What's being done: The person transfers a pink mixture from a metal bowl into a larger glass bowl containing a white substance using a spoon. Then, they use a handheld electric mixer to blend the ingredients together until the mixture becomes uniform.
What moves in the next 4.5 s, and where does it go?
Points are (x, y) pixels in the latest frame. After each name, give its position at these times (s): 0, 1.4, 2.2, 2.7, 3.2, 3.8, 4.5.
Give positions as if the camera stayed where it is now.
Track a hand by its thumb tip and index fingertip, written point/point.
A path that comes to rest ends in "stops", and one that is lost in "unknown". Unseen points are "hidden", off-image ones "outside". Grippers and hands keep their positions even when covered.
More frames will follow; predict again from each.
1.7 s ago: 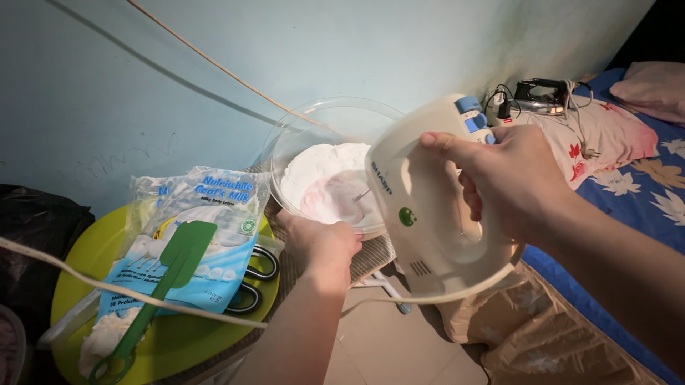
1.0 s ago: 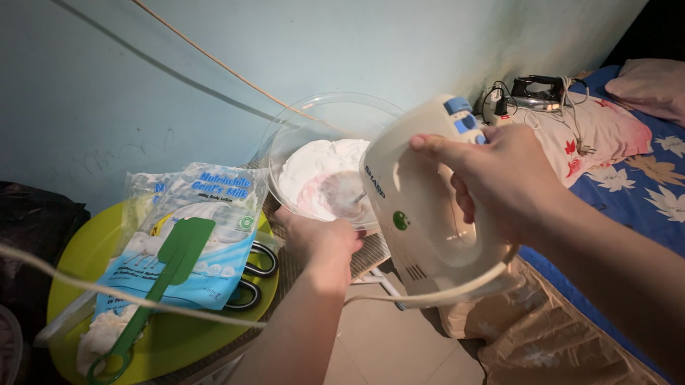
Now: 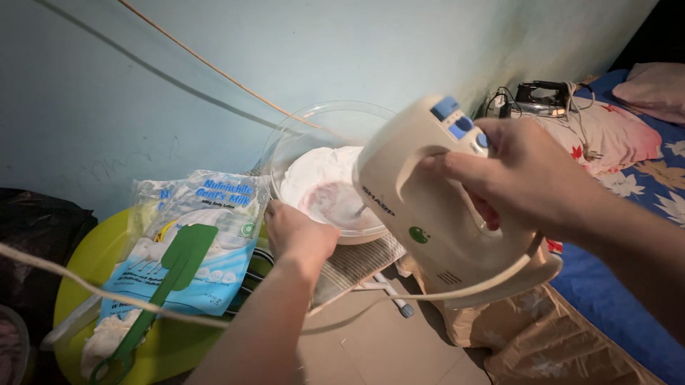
white electric hand mixer: (449, 203) (456, 200) (437, 195) (488, 210) (482, 193) (487, 170) (439, 103)
large clear glass bowl: (338, 173) (339, 176) (339, 176) (343, 179) (349, 176) (349, 183) (368, 175)
left hand: (334, 231)/(278, 207) (340, 242)/(269, 199) (337, 240)/(274, 200) (337, 245)/(274, 201) (359, 235)/(273, 194) (372, 247)/(266, 185) (382, 239)/(268, 197)
right hand: (439, 163)/(455, 179) (442, 144)/(464, 173) (437, 143)/(446, 166) (484, 159)/(500, 186) (482, 146)/(491, 166) (482, 117)/(498, 139) (428, 58)/(443, 77)

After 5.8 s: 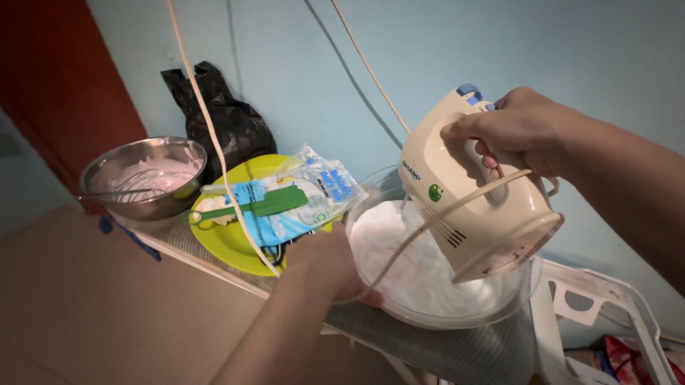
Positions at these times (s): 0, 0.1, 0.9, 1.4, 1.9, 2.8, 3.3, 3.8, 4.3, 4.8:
white electric hand mixer: (473, 187) (465, 191) (416, 204) (430, 258) (450, 300) (420, 302) (412, 278) (411, 264) (418, 283) (404, 267)
large clear glass bowl: (437, 248) (433, 246) (376, 235) (383, 226) (387, 225) (390, 223) (382, 224) stops
left hand: (380, 308)/(337, 234) (379, 307)/(327, 220) (364, 299)/(320, 216) (365, 289)/(319, 217) (356, 285)/(312, 215) (357, 285)/(318, 221) (362, 288)/(323, 221) (363, 293)/(326, 228) (363, 292)/(323, 225) (360, 289)/(321, 222)
right hand: (449, 132)/(471, 151) (439, 135)/(463, 156) (410, 141)/(431, 169) (422, 195)/(447, 246) (444, 226)/(469, 284) (425, 238)/(443, 281) (415, 217)/(440, 260) (412, 201)/(438, 240) (419, 220)/(444, 264) (410, 204)/(437, 248)

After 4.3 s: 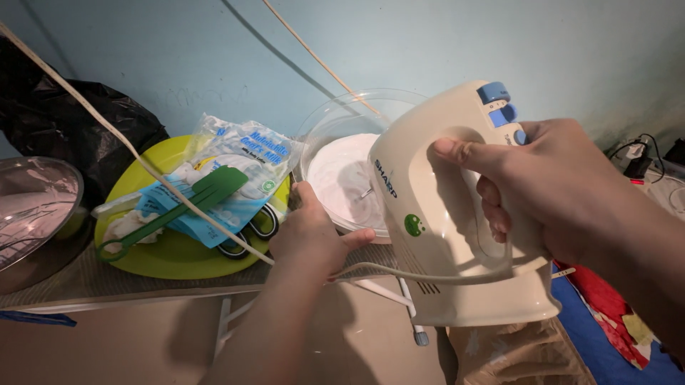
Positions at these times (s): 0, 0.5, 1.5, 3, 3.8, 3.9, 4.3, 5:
white electric hand mixer: (458, 205) (441, 196) (487, 232) (475, 263) (472, 267) (450, 259) (467, 256) (473, 240)
left hand: (374, 237)/(299, 191) (372, 235)/(296, 189) (349, 238)/(293, 189) (298, 184)/(306, 198) (341, 232)/(333, 230) (319, 211)/(304, 209) (307, 200)/(309, 184) (315, 213)/(310, 196)
right hand: (443, 147)/(471, 180) (432, 134)/(463, 167) (486, 181)/(508, 217) (488, 211)/(504, 258) (483, 211)/(493, 256) (463, 204)/(470, 249) (471, 201)/(488, 249) (475, 181)/(502, 225)

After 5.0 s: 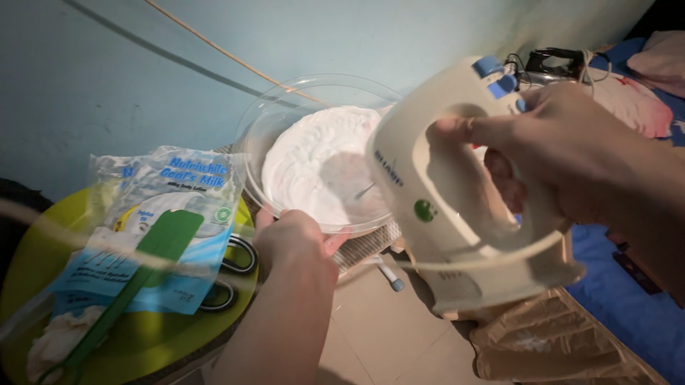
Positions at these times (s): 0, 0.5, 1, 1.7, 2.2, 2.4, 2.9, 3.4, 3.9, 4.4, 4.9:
white electric hand mixer: (467, 188) (464, 127) (475, 167) (420, 120) (462, 106) (428, 87) (429, 116) (387, 83) (401, 129) (460, 163) (476, 170)
large clear glass bowl: (327, 157) (330, 155) (325, 154) (322, 157) (335, 160) (339, 160) (343, 159) (335, 160) (329, 158) stops
left hand: (291, 220)/(273, 202) (300, 224)/(275, 203) (292, 216)/(273, 203) (358, 221)/(236, 182) (368, 233)/(242, 178) (359, 239)/(243, 174) (332, 224)/(241, 170) (373, 237)/(243, 178) (369, 231)/(239, 174) stops
right hand: (452, 131)/(487, 164) (457, 75)/(476, 96) (463, 104)/(487, 136) (405, 64)/(434, 92) (437, 58)/(465, 73) (404, 35)/(434, 54) (385, 61)/(429, 79) (352, 36)/(394, 52) (345, 71)/(388, 99) (462, 91)/(461, 122) (506, 87)/(488, 128)

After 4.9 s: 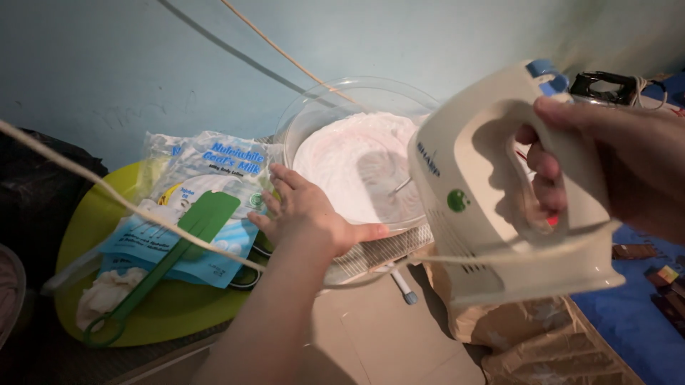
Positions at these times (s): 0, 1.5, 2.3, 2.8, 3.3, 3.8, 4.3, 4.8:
white electric hand mixer: (507, 190) (486, 115) (490, 170) (436, 142) (443, 174) (457, 198) (453, 204) (465, 212)
large clear glass bowl: (362, 158) (369, 161) (360, 160) (355, 161) (350, 151) (360, 157) (358, 159) (359, 153)
left hand: (390, 234)/(271, 168) (371, 236)/(271, 161) (390, 238)/(273, 171) (387, 231)/(276, 170) (382, 230)/(275, 169) (364, 231)/(282, 170) (358, 227)/(277, 169) (357, 223)/(289, 171)
right hand: (550, 108)/(526, 149) (470, 55)/(490, 82) (485, 111)/(507, 141) (425, 91)/(448, 113) (436, 124)/(453, 144) (451, 145)/(465, 169) (447, 145)/(458, 168) (476, 171)/(477, 181)

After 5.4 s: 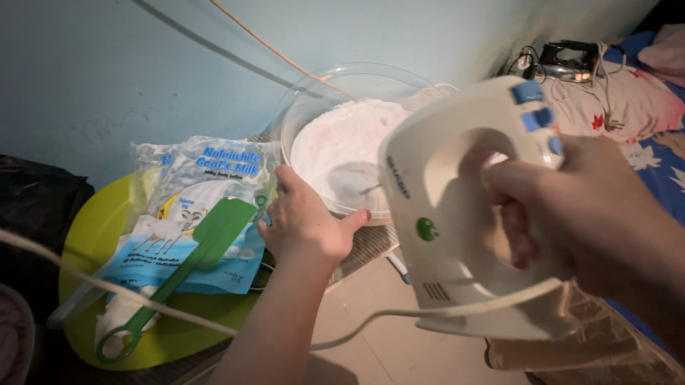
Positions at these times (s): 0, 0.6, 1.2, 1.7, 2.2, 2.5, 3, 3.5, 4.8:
white electric hand mixer: (471, 212) (477, 213) (492, 211) (521, 182) (464, 205) (475, 175) (518, 171) (489, 198) (462, 101)
large clear glass bowl: (355, 144) (353, 148) (355, 146) (361, 151) (352, 150) (356, 151) (358, 149) (355, 150) (369, 152)
left hand: (366, 217)/(292, 182) (287, 176)/(289, 180) (391, 212)/(377, 210) (312, 202)/(285, 188) (318, 210)/(295, 185) (326, 209)/(297, 188) (327, 215)/(293, 187) (323, 213)/(289, 187) (394, 223)/(278, 158)
right hand: (491, 181)/(502, 208) (485, 187)/(492, 188) (515, 183)/(517, 187) (541, 159)/(552, 163) (486, 179)/(489, 184) (498, 142)/(502, 151) (539, 144)/(542, 157) (515, 166)/(515, 168) (475, 69)/(476, 72)

